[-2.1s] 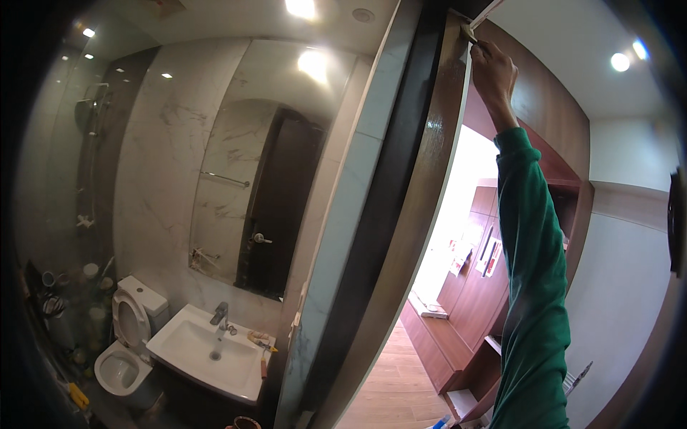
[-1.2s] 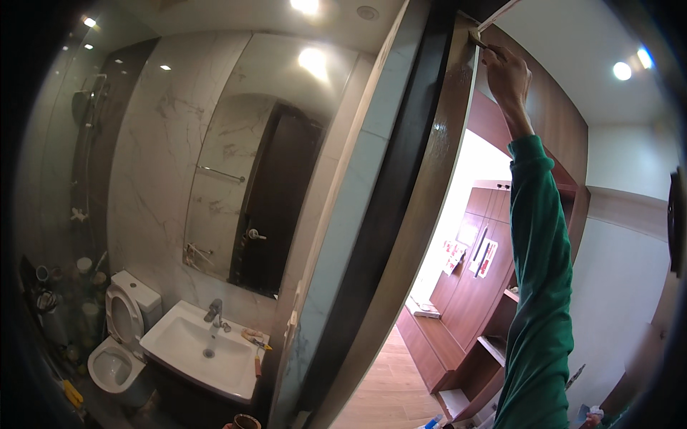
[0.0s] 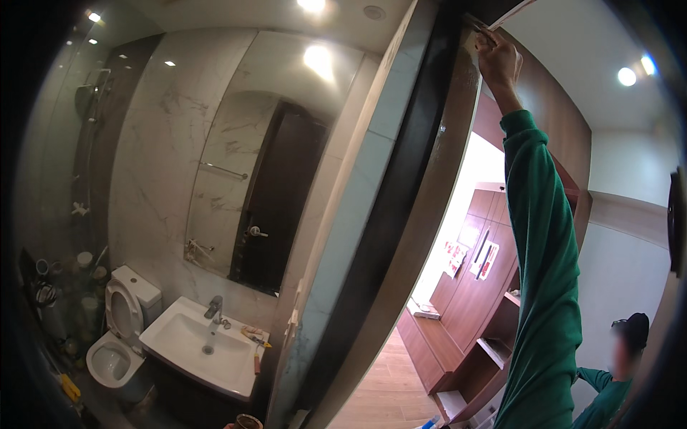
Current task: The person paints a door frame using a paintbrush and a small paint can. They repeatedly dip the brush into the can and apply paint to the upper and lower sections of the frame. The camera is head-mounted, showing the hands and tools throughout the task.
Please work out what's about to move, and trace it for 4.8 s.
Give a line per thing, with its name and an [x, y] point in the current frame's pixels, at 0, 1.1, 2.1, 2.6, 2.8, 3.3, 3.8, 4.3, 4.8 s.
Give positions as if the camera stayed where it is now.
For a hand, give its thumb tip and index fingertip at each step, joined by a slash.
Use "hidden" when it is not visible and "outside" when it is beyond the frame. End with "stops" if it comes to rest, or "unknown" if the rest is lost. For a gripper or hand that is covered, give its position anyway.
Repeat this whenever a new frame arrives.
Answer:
small paintbrush with yellow-tipped handle: [481, 32] [481, 27] [494, 35] [495, 35] [491, 47] [508, 69] [492, 75] [501, 42] [484, 74]
right hand: [474, 32]/[480, 27] [476, 29]/[480, 25] [502, 41]/[505, 37] [502, 42]/[503, 38] [500, 48]/[500, 48] [521, 63]/[516, 67] [506, 73]/[501, 75] [511, 37]/[508, 41] [500, 68]/[497, 74]

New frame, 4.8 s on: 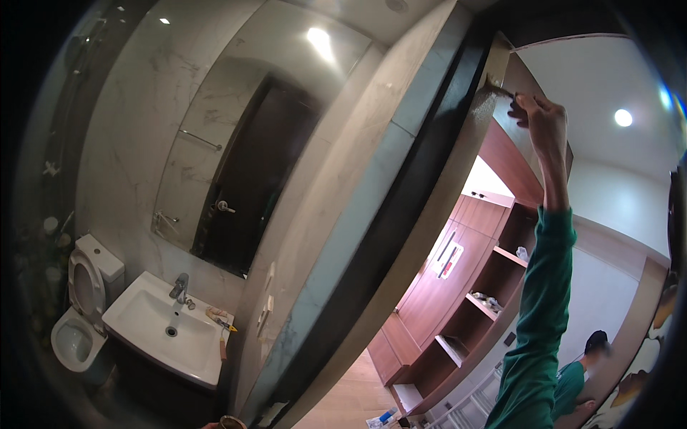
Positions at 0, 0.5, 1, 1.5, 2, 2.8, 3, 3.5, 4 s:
small paintbrush with yellow-tipped handle: [505, 93] [576, 225] [571, 164] [528, 59] [519, 47] [517, 46] [517, 51] [502, 336] outside
small paint-stained can of brown paint: [231, 424] outside outside [261, 424] [240, 408] [251, 407] [251, 410] outside outside
left hand: outside/[226, 422] outside outside outside/[263, 420] outside/[242, 412] outside/[252, 409] outside/[252, 410] outside outside
right hand: [522, 93]/[516, 96] [603, 250]/[591, 234] [584, 180]/[580, 167] [538, 64]/[536, 62] [522, 42]/[522, 41] [521, 40]/[519, 40] [529, 53]/[528, 54] [522, 372]/[514, 356] outside

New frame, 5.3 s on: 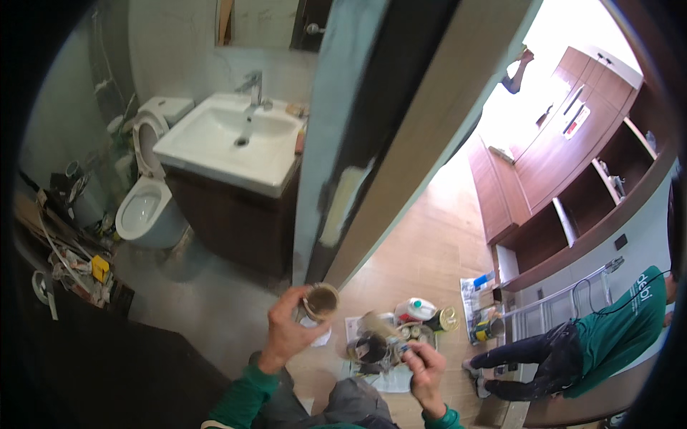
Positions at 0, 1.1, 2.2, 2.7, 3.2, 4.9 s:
small paintbrush with yellow-tipped handle: [395, 342] [416, 342] [392, 352] [397, 352] [441, 349] [411, 345]
small paint-stained can of brown paint: [319, 305] [230, 328] [303, 347] [317, 348] [361, 351] [388, 348]
shallow gray metal cup of thinner: hidden hidden [383, 352] [392, 355] [419, 354] [405, 347]
left hand: [330, 320]/[314, 291] [237, 333]/[223, 321] [311, 353]/[302, 336] [325, 357]/[317, 340] [363, 359]/[360, 344] [387, 356]/[386, 342]
right hand: [407, 353]/[404, 347] [407, 345]/[405, 342] [384, 356]/[385, 361] [396, 359]/[398, 363] [427, 357]/[428, 358] [413, 351]/[420, 350]

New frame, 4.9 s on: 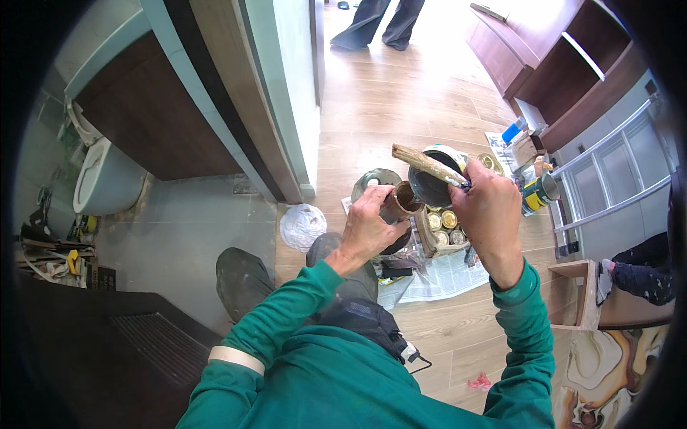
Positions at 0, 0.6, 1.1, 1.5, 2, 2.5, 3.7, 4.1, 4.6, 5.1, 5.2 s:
small paintbrush with yellow-tipped handle: [445, 174] [479, 170] [430, 236] [422, 240] [424, 220] [311, 230] [302, 225] [303, 227] [296, 227] [298, 224] [303, 224]
small paint-stained can of brown paint: [403, 201] [399, 212] [327, 227] [296, 238] [278, 231] [290, 236] [301, 230] [303, 228] [296, 227] [280, 219] [280, 218]
shallow gray metal cup of thinner: [434, 180] [449, 192] [419, 248] [413, 243] hidden hidden hidden hidden hidden hidden hidden
left hand: [406, 221]/[395, 188] [405, 230]/[393, 195] [341, 244]/[326, 214] [313, 253]/[292, 225] [296, 245]/[274, 221] [300, 250]/[281, 218] [308, 241]/[287, 211] [308, 242]/[289, 210] [303, 240]/[282, 210] [287, 234]/[267, 203] [286, 234]/[268, 203]
right hand: [453, 186]/[467, 181] [470, 195]/[475, 199] [428, 250]/[431, 253] [417, 247]/[420, 250] [437, 241]/[434, 223] [358, 245]/[328, 224] [331, 244]/[317, 226] [327, 240]/[319, 226] [323, 243]/[310, 228] [344, 252]/[309, 227] [349, 254]/[313, 227]

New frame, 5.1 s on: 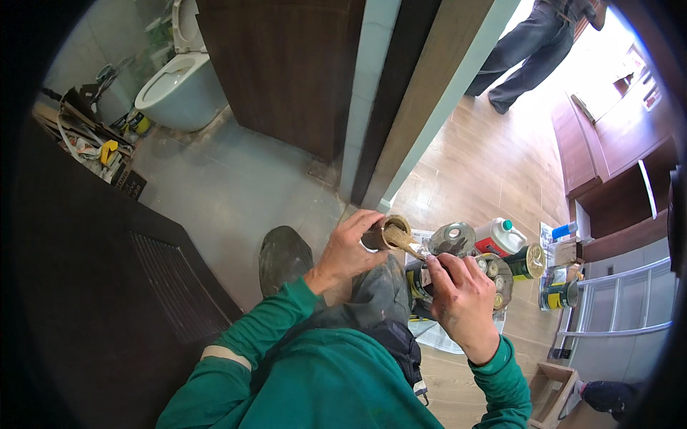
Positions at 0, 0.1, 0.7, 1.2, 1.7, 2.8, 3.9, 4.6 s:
small paintbrush with yellow-tipped handle: [416, 251] [421, 254] [430, 259] [431, 262] [411, 257] [378, 206] [370, 226] [376, 206]
small paint-stained can of brown paint: [388, 234] [387, 234] [381, 230] [374, 231] [334, 217] [269, 243] stops
left hand: [384, 250]/[383, 215] [383, 249]/[383, 215] [384, 246]/[379, 212] [378, 246]/[371, 213] [342, 233]/[324, 208] [283, 245]/[264, 237] stops
right hand: [442, 290]/[431, 260] [446, 294]/[435, 262] [455, 294]/[449, 267] [447, 281]/[446, 269] [429, 270]/[421, 269] [374, 219]/[371, 216] [368, 232]/[366, 233] [373, 218]/[369, 215]

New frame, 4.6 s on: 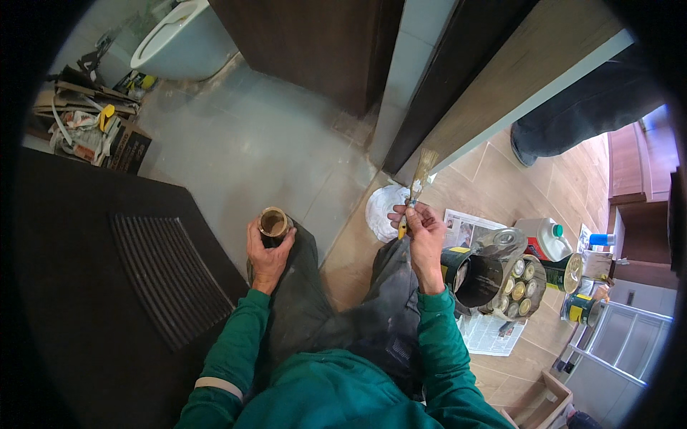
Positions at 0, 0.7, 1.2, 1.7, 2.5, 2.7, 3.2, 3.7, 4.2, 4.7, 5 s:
small paintbrush with yellow-tipped handle: [415, 190] [415, 182] [401, 194] [391, 213] [396, 195] [394, 201] [394, 204] [409, 188] [412, 187] [398, 194] [392, 200]
right hand: [410, 206]/[405, 199] [409, 196]/[405, 191] [397, 203]/[396, 200] [389, 222]/[385, 223] [395, 204]/[390, 200] [395, 209]/[390, 205] [393, 213]/[388, 211] [408, 196]/[400, 195] [404, 204]/[402, 197] [394, 203]/[391, 201] [390, 209]/[388, 209]

